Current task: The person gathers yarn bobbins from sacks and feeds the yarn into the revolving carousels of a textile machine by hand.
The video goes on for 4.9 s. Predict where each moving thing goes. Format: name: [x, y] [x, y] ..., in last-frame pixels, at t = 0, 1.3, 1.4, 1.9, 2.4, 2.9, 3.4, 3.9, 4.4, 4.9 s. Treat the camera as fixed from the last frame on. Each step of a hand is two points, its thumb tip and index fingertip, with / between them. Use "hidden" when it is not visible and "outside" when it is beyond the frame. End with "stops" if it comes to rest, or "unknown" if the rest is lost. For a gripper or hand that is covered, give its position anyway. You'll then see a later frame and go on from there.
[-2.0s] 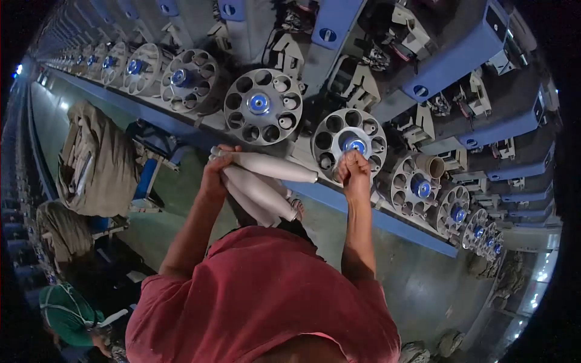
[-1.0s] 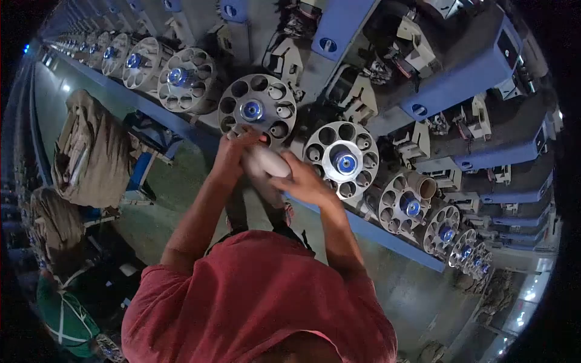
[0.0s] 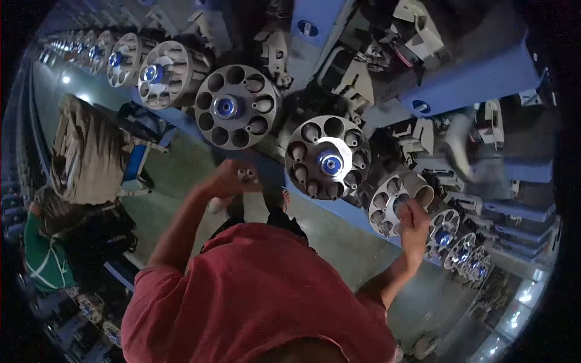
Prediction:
bunch of white yarn bobbins: [236, 184] [147, 169] [147, 168] [178, 145] [163, 123] hidden hidden hidden hidden hidden
cart with canvas sack of bobbins: [89, 152] [89, 152] [89, 152] [89, 152] [89, 152] [89, 152] [89, 152] [89, 152] [90, 143] [89, 136]
left hand: [258, 187]/[250, 179] [128, 134]/[148, 140] [138, 138]/[154, 138] [173, 110]/[190, 110] [131, 91]/[140, 97] [213, 142]/[224, 147] [168, 101]/[170, 101] [70, 186]/[76, 185] [62, 181]/[61, 177] [66, 136]/[67, 134]
right hand: [402, 210]/[400, 212] [200, 163]/[199, 167] [184, 165]/[183, 167] [230, 164]/[225, 184] [229, 142]/[225, 153] [184, 179]/[186, 179] [233, 99]/[232, 92] [99, 135]/[100, 133] [71, 142]/[72, 144] [66, 133]/[64, 133]

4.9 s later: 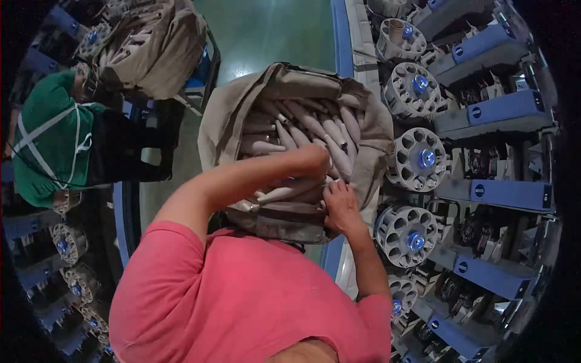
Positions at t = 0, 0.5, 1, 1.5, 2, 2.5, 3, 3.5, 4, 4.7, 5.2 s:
bunch of white yarn bobbins: hidden [258, 108] [243, 85] [288, 96] [281, 80] outside [287, 137] [317, 270] [335, 332] [363, 358] [370, 347]
cart with canvas sack of bobbins: [296, 152] [298, 100] stops
left hand: [312, 174]/[312, 164] [273, 78]/[281, 85] [244, 65]/[244, 59] [280, 82]/[282, 78] [265, 61]/[271, 61] outside [274, 125]/[281, 113] [331, 260]/[341, 258] [349, 323]/[355, 318] [364, 355]/[370, 356] [385, 338]/[387, 334]
right hand: [331, 210]/[327, 195] [256, 153]/[244, 140] [327, 100]/[331, 97] [383, 116]/[385, 117] [338, 85]/[329, 88] [333, 105]/[336, 99] [321, 148]/[318, 143] [313, 291]/[317, 293] outside outside/[338, 362] [364, 362]/[359, 361]

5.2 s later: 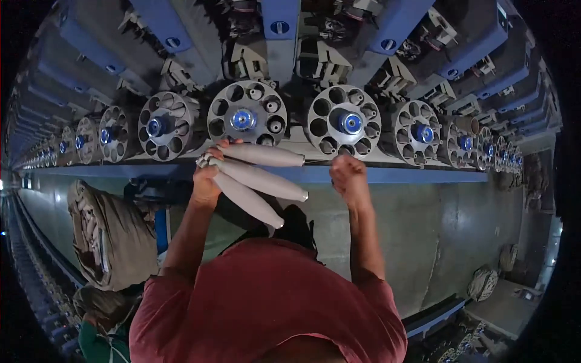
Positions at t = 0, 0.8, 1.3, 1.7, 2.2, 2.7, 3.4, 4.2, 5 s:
bunch of white yarn bobbins: [257, 179] [297, 147] [268, 149] [284, 127] [292, 138] [247, 190] [186, 206] [171, 191] [170, 158]
left hand: [212, 170]/[219, 159] [279, 135]/[275, 124] [229, 133]/[236, 126] [255, 113]/[255, 110] [299, 124]/[292, 118] [237, 169]/[232, 160] [154, 189]/[163, 186] [141, 174]/[154, 171] [151, 140]/[155, 140]
right hand: [340, 158]/[335, 168] [375, 147]/[373, 164] [334, 126]/[335, 138] [384, 117]/[382, 128] [320, 104]/[307, 115] [410, 112]/[408, 108] [194, 174]/[192, 157] [190, 183]/[193, 183] [256, 166]/[265, 172]

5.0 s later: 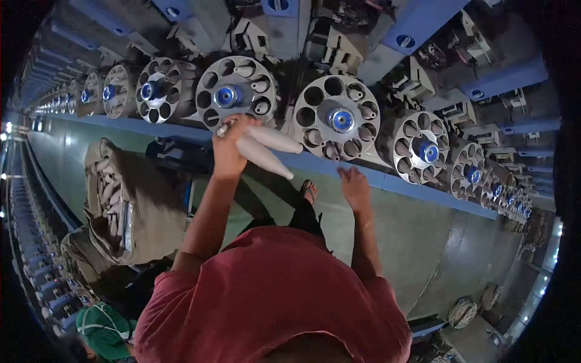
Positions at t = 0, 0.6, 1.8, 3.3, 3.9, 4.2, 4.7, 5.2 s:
bunch of white yarn bobbins: [264, 148] [234, 144] [230, 125] hidden hidden hidden hidden hidden
bunch of white yarn bobbins: hidden hidden hidden hidden hidden hidden [71, 204] [88, 204]
left hand: [240, 119]/[244, 120] [186, 116]/[199, 121] [218, 100]/[249, 99] [260, 110]/[258, 102] [97, 236]/[101, 234] [114, 214]/[112, 211] [68, 198]/[71, 198] [85, 197]/[86, 184]
right hand: [343, 172]/[346, 177] [302, 150]/[303, 162] [229, 130]/[238, 120] [362, 126]/[358, 113] [128, 180]/[129, 173] [115, 172]/[109, 168] [76, 169]/[78, 163] [77, 167]/[80, 157]

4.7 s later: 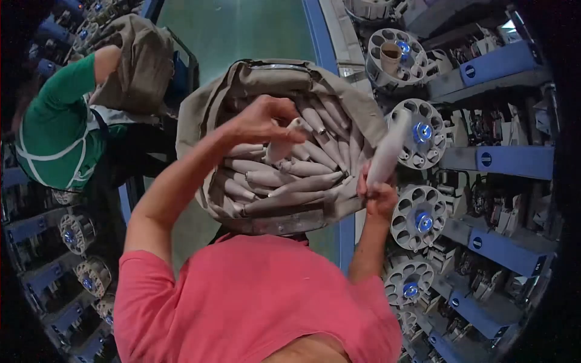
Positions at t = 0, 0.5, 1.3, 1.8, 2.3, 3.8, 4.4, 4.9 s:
bunch of white yarn bobbins: [284, 142] [274, 145] [241, 65] [266, 49] [219, 24] [382, 297] [396, 311] [397, 305]
white yarn bobbin: [387, 152] [407, 177] hidden hidden hidden hidden hidden hidden
cart with canvas sack of bobbins: [280, 148] [280, 148] [278, 73] stops
left hand: [301, 138]/[293, 129] [295, 152]/[312, 136] [224, 51]/[224, 48] [260, 39]/[260, 34] [196, 18]/[193, 14] [399, 306]/[405, 299] [407, 298]/[414, 295] [411, 292]/[417, 288]
right hand: [375, 183]/[372, 158] [376, 181]/[386, 174] [326, 86]/[331, 85] [297, 24]/[298, 26] [313, 24]/[302, 23] [388, 296]/[386, 295] [409, 317]/[405, 309] [396, 340]/[393, 337]

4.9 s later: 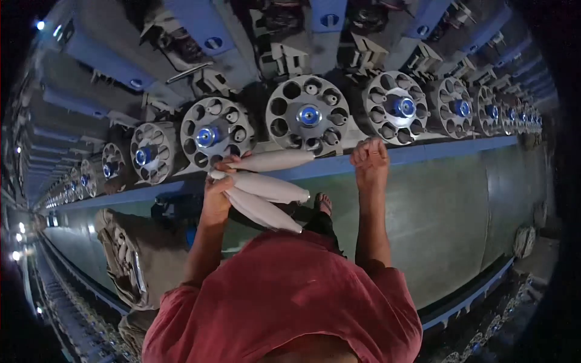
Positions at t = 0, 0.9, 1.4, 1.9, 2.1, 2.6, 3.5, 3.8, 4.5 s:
bunch of white yarn bobbins: [266, 186] [272, 183] [253, 187] [248, 180] [223, 183] [222, 157] [224, 157] [244, 132] [205, 194]
left hand: [229, 181]/[229, 168] [238, 169]/[237, 157] [218, 174]/[220, 169] [222, 155]/[219, 153] [195, 155]/[195, 155] [193, 138]/[191, 144] [181, 146]/[196, 144] [223, 121]/[226, 115] [187, 155]/[196, 162]
right hand: [376, 142]/[369, 150] [283, 166]/[283, 158] [352, 112]/[348, 120] [298, 145]/[295, 150] [242, 184]/[245, 175] [331, 138]/[326, 145] [297, 95]/[294, 107] [301, 117]/[301, 126] [303, 105]/[300, 95]

